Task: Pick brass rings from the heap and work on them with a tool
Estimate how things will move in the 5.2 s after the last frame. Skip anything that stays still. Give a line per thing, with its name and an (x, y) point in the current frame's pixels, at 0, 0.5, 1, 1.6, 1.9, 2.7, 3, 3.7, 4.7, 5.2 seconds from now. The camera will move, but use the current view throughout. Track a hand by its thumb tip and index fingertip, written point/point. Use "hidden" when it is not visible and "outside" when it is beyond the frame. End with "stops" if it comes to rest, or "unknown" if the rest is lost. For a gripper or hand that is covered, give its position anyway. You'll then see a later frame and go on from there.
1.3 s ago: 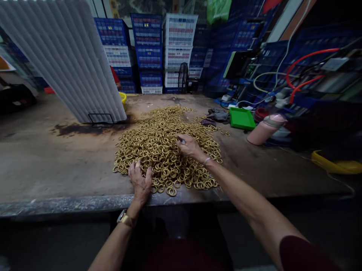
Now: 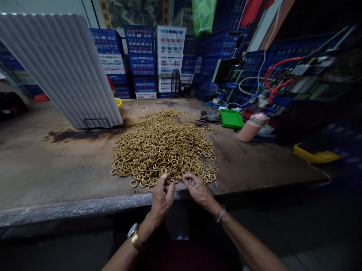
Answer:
small dark hand tool: (191, 181) (185, 181) (181, 182) (172, 197) (175, 191) (178, 182) (183, 178) (180, 183) (181, 176) (181, 175)
brass ring: hidden (175, 183) (171, 191) (166, 197) (173, 199) hidden hidden hidden hidden hidden
left hand: (172, 184)/(171, 175) (175, 185)/(177, 186) (170, 192)/(172, 197) (167, 195)/(168, 198) (171, 202)/(174, 207) (163, 188)/(163, 192) (169, 181)/(168, 178) (169, 181)/(168, 187) (172, 178)/(171, 177) (170, 180)/(169, 178)
right hand: (183, 179)/(182, 182) (177, 179)/(178, 186) (173, 184)/(173, 189) (175, 200)/(170, 201) (177, 195)/(172, 194) (174, 184)/(174, 186) (175, 180)/(177, 184) (170, 184)/(172, 188) (173, 177)/(172, 179) (172, 176)/(172, 180)

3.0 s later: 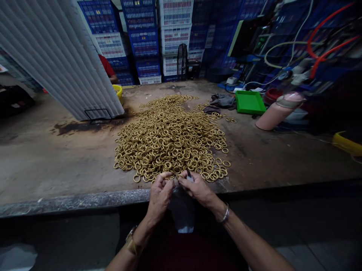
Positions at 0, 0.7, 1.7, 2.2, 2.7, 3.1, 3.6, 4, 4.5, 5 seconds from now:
small dark hand tool: (189, 175) (185, 180) (186, 172) (186, 171) (185, 172) (188, 171) (177, 183) (177, 183) (184, 181) (173, 192)
brass ring: (176, 178) (174, 180) (175, 177) (173, 178) (174, 179) (175, 181) (171, 182) (171, 184) (165, 185) (164, 188)
left hand: (173, 179)/(171, 174) (173, 179)/(172, 184) (176, 176)/(175, 173) (174, 178)/(173, 175) (174, 177)/(173, 176) (172, 179)/(171, 177) (172, 181)/(172, 180) (172, 183)/(173, 182) (165, 181)/(167, 182) (164, 181)/(166, 184)
right hand: (179, 178)/(181, 181) (174, 181)/(176, 185) (177, 174)/(177, 176) (176, 173)/(177, 176) (175, 172)/(178, 177) (178, 172)/(177, 175) (179, 185)/(174, 185) (179, 185)/(174, 185) (176, 179)/(174, 182) (170, 193)/(162, 184)

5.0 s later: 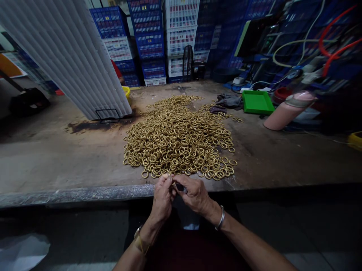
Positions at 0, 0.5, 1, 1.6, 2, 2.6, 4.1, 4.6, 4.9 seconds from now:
small dark hand tool: (180, 187) (191, 182) (193, 177) (190, 179) (191, 178) (181, 188) (194, 171) (191, 182) (195, 174)
brass ring: (173, 183) (171, 194) (171, 192) hidden hidden hidden hidden hidden hidden
left hand: (172, 176)/(173, 179) (176, 179)/(176, 180) (174, 177)/(177, 179) (181, 182)/(181, 184) (179, 184)/(181, 186) (178, 188)/(178, 193) (178, 178)/(179, 180) (180, 179)/(180, 183) (181, 182)/(180, 179)
right hand: (178, 188)/(170, 179) (180, 180)/(178, 182) (182, 177)/(181, 179) (180, 178)/(181, 184) (183, 177)/(181, 182) (186, 189)/(179, 188) (185, 175)/(187, 177) (182, 181)/(181, 182) (186, 175)/(187, 181)

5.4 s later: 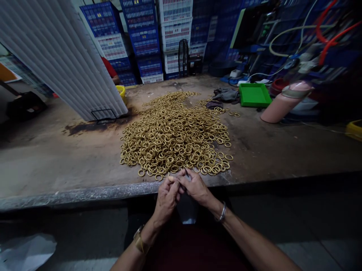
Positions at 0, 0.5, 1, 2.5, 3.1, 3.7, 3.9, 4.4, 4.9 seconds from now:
small dark hand tool: (187, 175) (187, 178) (182, 186) (183, 158) (182, 166) (179, 171) (176, 175) (173, 160) (177, 160)
brass ring: hidden hidden hidden (173, 164) (172, 170) (170, 170) (170, 175) hidden hidden
left hand: (178, 181)/(180, 185) (176, 182)/(178, 188) (177, 184)/(177, 190) (170, 168)/(172, 161) (172, 171)/(175, 172) (169, 170)/(170, 175) (169, 172)/(170, 176) (160, 172)/(162, 177) (160, 170)/(161, 172)
right hand: (177, 176)/(179, 179) (183, 178)/(182, 181) (184, 187)/(180, 188) (176, 164)/(178, 164) (171, 166)/(176, 171) (177, 172)/(177, 176) (178, 177)/(175, 178) (172, 162)/(174, 163) (175, 162)/(175, 165)

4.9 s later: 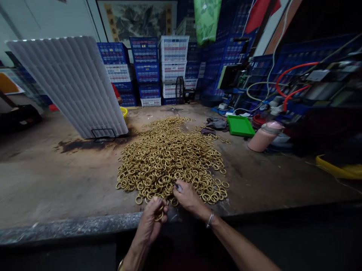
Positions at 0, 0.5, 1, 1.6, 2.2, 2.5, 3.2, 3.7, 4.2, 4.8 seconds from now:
small dark hand tool: (178, 187) (181, 195) (180, 196) (179, 197) (174, 209) (178, 200) (170, 185) (173, 186) (177, 196) (177, 196)
brass ring: hidden (172, 202) (171, 203) (169, 208) (168, 210) hidden hidden hidden hidden hidden
handful of brass rings: (159, 214) hidden hidden (166, 225) (164, 227) (162, 228) (155, 224) (161, 214) (161, 217) (162, 221)
left hand: (161, 198)/(162, 201) (171, 206)/(174, 196) (170, 207)/(171, 207) (168, 207)/(169, 215) (168, 208)/(168, 215) (164, 212)/(165, 218) (156, 207)/(158, 210) (163, 198)/(163, 199) (164, 199)/(165, 202) (166, 203)/(168, 210)
right hand: (175, 189)/(175, 192) (175, 206)/(177, 205) (172, 198)/(175, 204) (170, 200)/(172, 205) (176, 211)/(174, 215) (178, 201)/(176, 204) (175, 188)/(172, 187) (174, 189)/(173, 189) (168, 196)/(169, 200) (168, 197)/(170, 202)

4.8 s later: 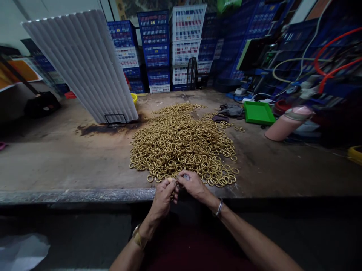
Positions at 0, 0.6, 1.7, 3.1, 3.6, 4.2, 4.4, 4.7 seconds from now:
small dark hand tool: (186, 177) (179, 185) (179, 165) (189, 174) (184, 187) (189, 182) (184, 183) (184, 182)
handful of brass rings: (172, 196) hidden (166, 193) (174, 197) (171, 202) (168, 207) (168, 209) (168, 205)
left hand: (176, 181)/(177, 187) (174, 181)/(174, 186) (167, 179)/(169, 184) (176, 181)/(178, 186) (177, 184)/(178, 189) (171, 191)/(173, 196) (171, 193)/(174, 191) (172, 190)/(172, 194)
right hand: (178, 177)/(179, 181) (181, 187)/(178, 190) (180, 167)/(179, 167) (179, 176)/(181, 181) (182, 189)/(181, 193) (186, 184)/(185, 181) (184, 186)/(183, 183) (187, 185)/(184, 182)

